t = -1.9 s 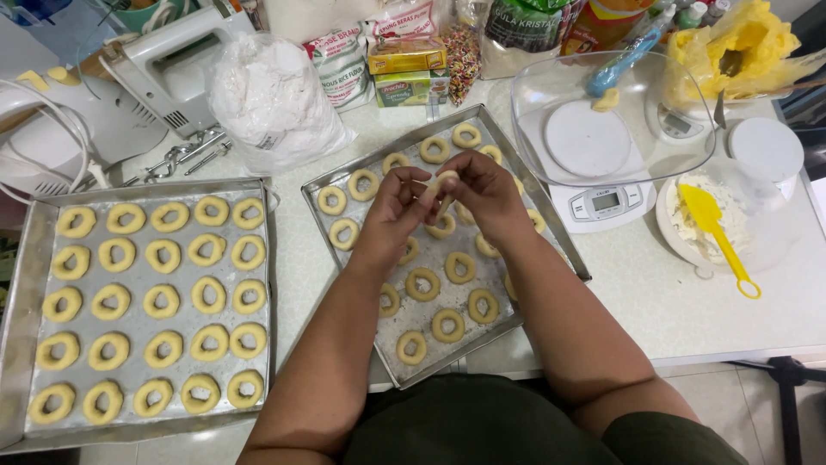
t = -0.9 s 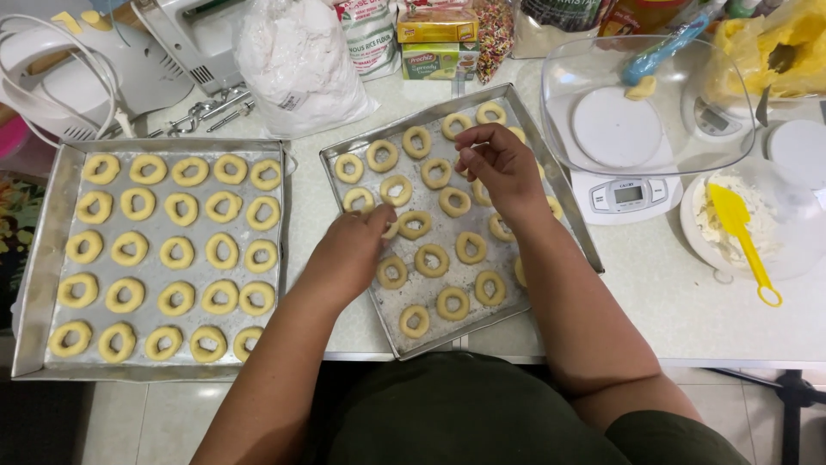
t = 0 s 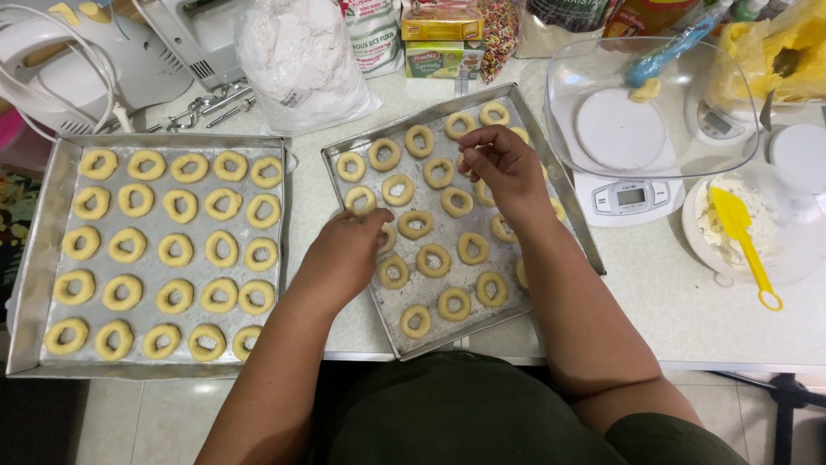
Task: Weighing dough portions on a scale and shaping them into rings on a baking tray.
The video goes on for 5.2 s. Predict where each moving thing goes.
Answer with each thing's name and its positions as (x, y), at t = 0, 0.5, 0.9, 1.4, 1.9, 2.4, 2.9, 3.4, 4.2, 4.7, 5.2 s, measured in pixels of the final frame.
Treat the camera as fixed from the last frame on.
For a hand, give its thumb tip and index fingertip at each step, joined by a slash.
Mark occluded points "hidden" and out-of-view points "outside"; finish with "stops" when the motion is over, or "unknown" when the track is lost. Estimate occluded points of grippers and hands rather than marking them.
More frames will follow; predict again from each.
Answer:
pale yellow dough ring: (385, 236) (406, 195) (406, 195) (406, 195) (406, 195) hidden hidden hidden hidden hidden hidden
pale yellow dough piece: (644, 89) (644, 89) (644, 89) (646, 99) (647, 107) (474, 131) (449, 156) (462, 157) (469, 157) (449, 159) (435, 158)
left hand: (373, 244)/(386, 226) (372, 228)/(382, 204) (402, 199)/(403, 182) (384, 128)/(377, 113) (404, 137)/(398, 126) (430, 145)/(440, 126) (447, 158)/(445, 140) (460, 164)/(457, 152) (462, 171)/(455, 164) (449, 169)/(448, 161) (438, 162)/(442, 152)
right hand: (471, 155)/(464, 145) (471, 155)/(465, 145) (474, 153)/(470, 143) (611, 93)/(612, 76) (649, 110)/(662, 96) (477, 153)/(483, 122) (448, 168)/(454, 140) (473, 158)/(470, 141) (475, 158)/(478, 138) (466, 161)/(459, 157) (444, 176)/(445, 159)

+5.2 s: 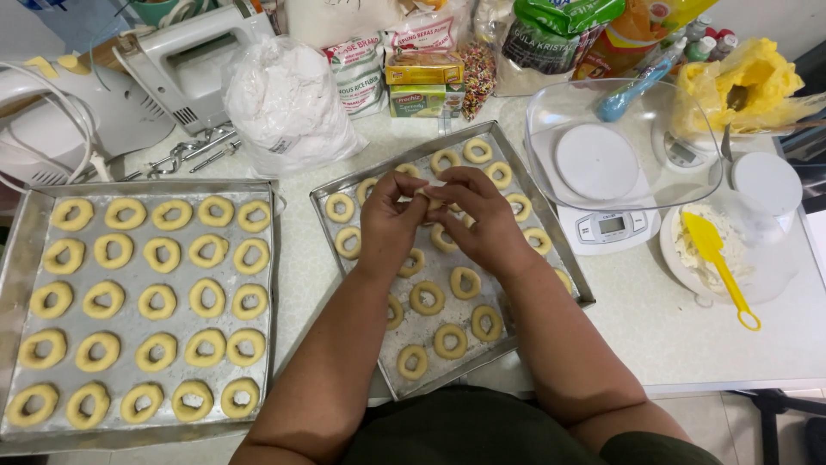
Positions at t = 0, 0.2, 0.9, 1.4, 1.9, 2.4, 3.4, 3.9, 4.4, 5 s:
pale yellow dough piece: (423, 192) (430, 194) (430, 195) (428, 193) (441, 193) (444, 195) (446, 202) stops
left hand: (425, 195)/(428, 185) (430, 198)/(434, 190) (435, 198)/(429, 189) (438, 193)/(425, 189) (445, 192)/(447, 179) (446, 192)/(453, 177) (435, 190)/(449, 189) (438, 190)/(449, 183) (428, 184)/(447, 193) (434, 188)/(452, 189)
right hand: (432, 208)/(432, 192) (447, 193)/(440, 193) (451, 195)/(438, 189) (443, 208)/(434, 193) (459, 189)/(454, 186) (454, 188)/(453, 188) (452, 191)/(451, 191) (450, 194)/(452, 191) (438, 201)/(441, 192) (448, 193)/(449, 188)

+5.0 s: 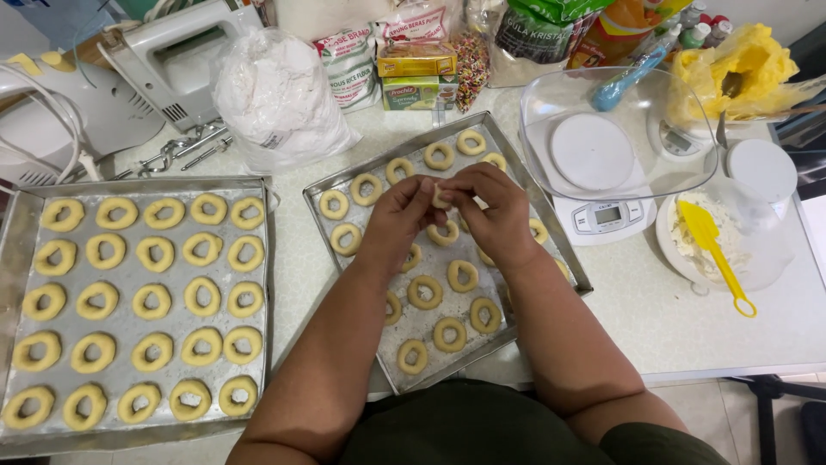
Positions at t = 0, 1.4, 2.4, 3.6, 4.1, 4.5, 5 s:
left hand: (430, 181)/(448, 182) (445, 195)/(438, 173) (434, 184)/(439, 179) (437, 183)/(440, 178) (439, 188)/(437, 187) (437, 189)/(436, 195) (444, 190)/(444, 185)
right hand: (444, 186)/(445, 181) (454, 182)/(459, 180) (441, 195)/(447, 162) (445, 194)/(452, 155) (442, 196)/(445, 187) (447, 195)/(450, 196) (443, 197)/(451, 191)

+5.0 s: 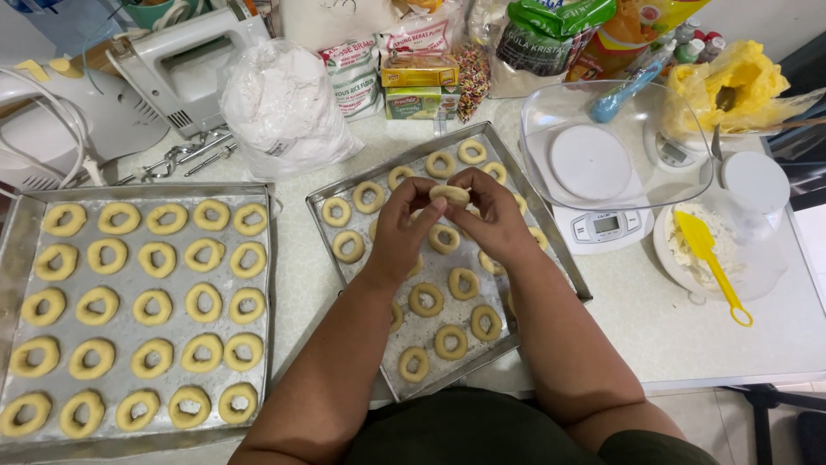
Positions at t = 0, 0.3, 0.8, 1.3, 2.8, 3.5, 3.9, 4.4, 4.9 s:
left hand: (446, 198)/(445, 193) (445, 195)/(449, 184) (429, 191)/(439, 202) (446, 198)/(448, 197) (430, 194)/(435, 207) (450, 204)/(446, 208) (437, 199)/(432, 197) (448, 203)/(444, 211) (457, 211)/(451, 217)
right hand: (443, 205)/(451, 199) (444, 199)/(448, 187) (448, 207)/(449, 197) (449, 211)/(449, 207) (440, 219)/(446, 204) (456, 196)/(454, 186) (446, 206)/(452, 184) (455, 203)/(462, 171) (462, 194)/(456, 183)

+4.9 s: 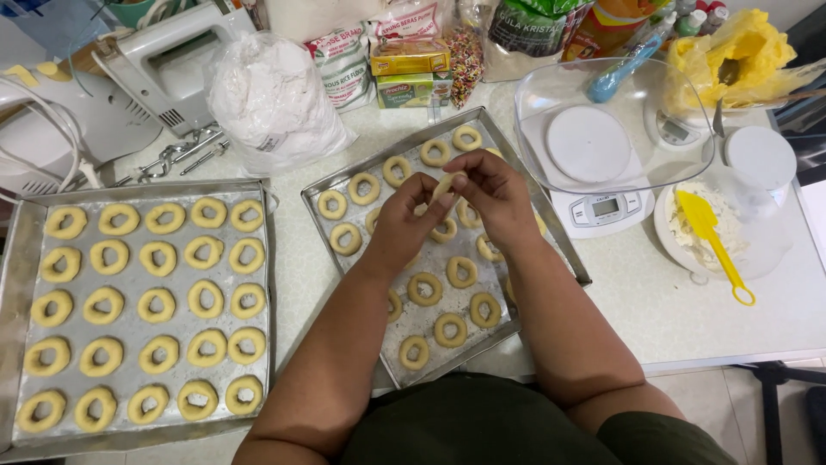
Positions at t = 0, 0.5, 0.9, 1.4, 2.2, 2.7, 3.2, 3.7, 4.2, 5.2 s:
left hand: (451, 196)/(446, 202) (444, 195)/(446, 178) (443, 198)/(433, 182) (433, 191)/(423, 173) (431, 186)/(427, 175) (450, 202)/(434, 174) (435, 191)/(430, 172) (428, 184)/(418, 169) (431, 185)/(421, 169) (426, 182)/(414, 161)
right hand: (456, 179)/(450, 168) (461, 170)/(457, 156) (457, 173)/(453, 165) (454, 173)/(454, 164) (440, 184)/(439, 170) (454, 172)/(448, 168) (453, 174)/(450, 164) (452, 176)/(448, 172) (456, 176)/(452, 161) (432, 196)/(434, 179)

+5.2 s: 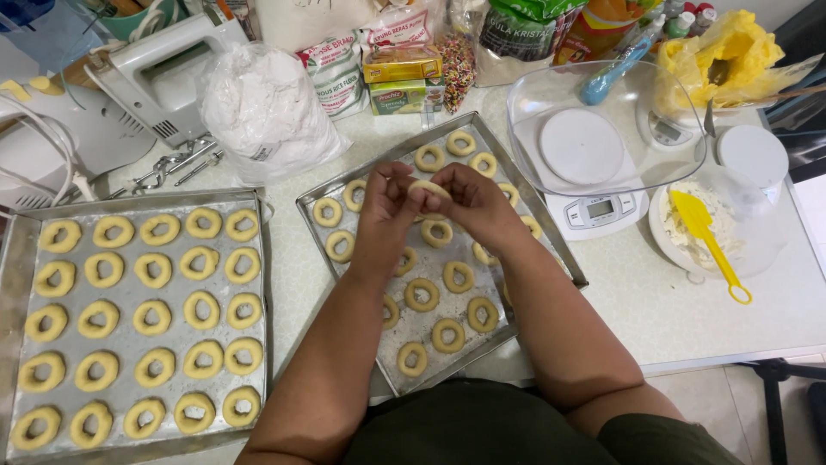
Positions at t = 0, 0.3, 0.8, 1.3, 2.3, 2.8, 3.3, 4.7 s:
left hand: (419, 189)/(405, 169) (417, 190)/(407, 173) (433, 197)/(421, 178) (438, 207)/(422, 176) (423, 194)/(415, 170) (422, 194)/(408, 168) (409, 187)/(401, 168) (421, 193)/(409, 170)
right hand: (424, 204)/(427, 186) (434, 195)/(437, 171) (427, 198)/(425, 181) (446, 179)/(441, 173) (439, 182)/(436, 171) (443, 188)/(444, 171) (434, 195)/(431, 177) (430, 192)/(425, 181)

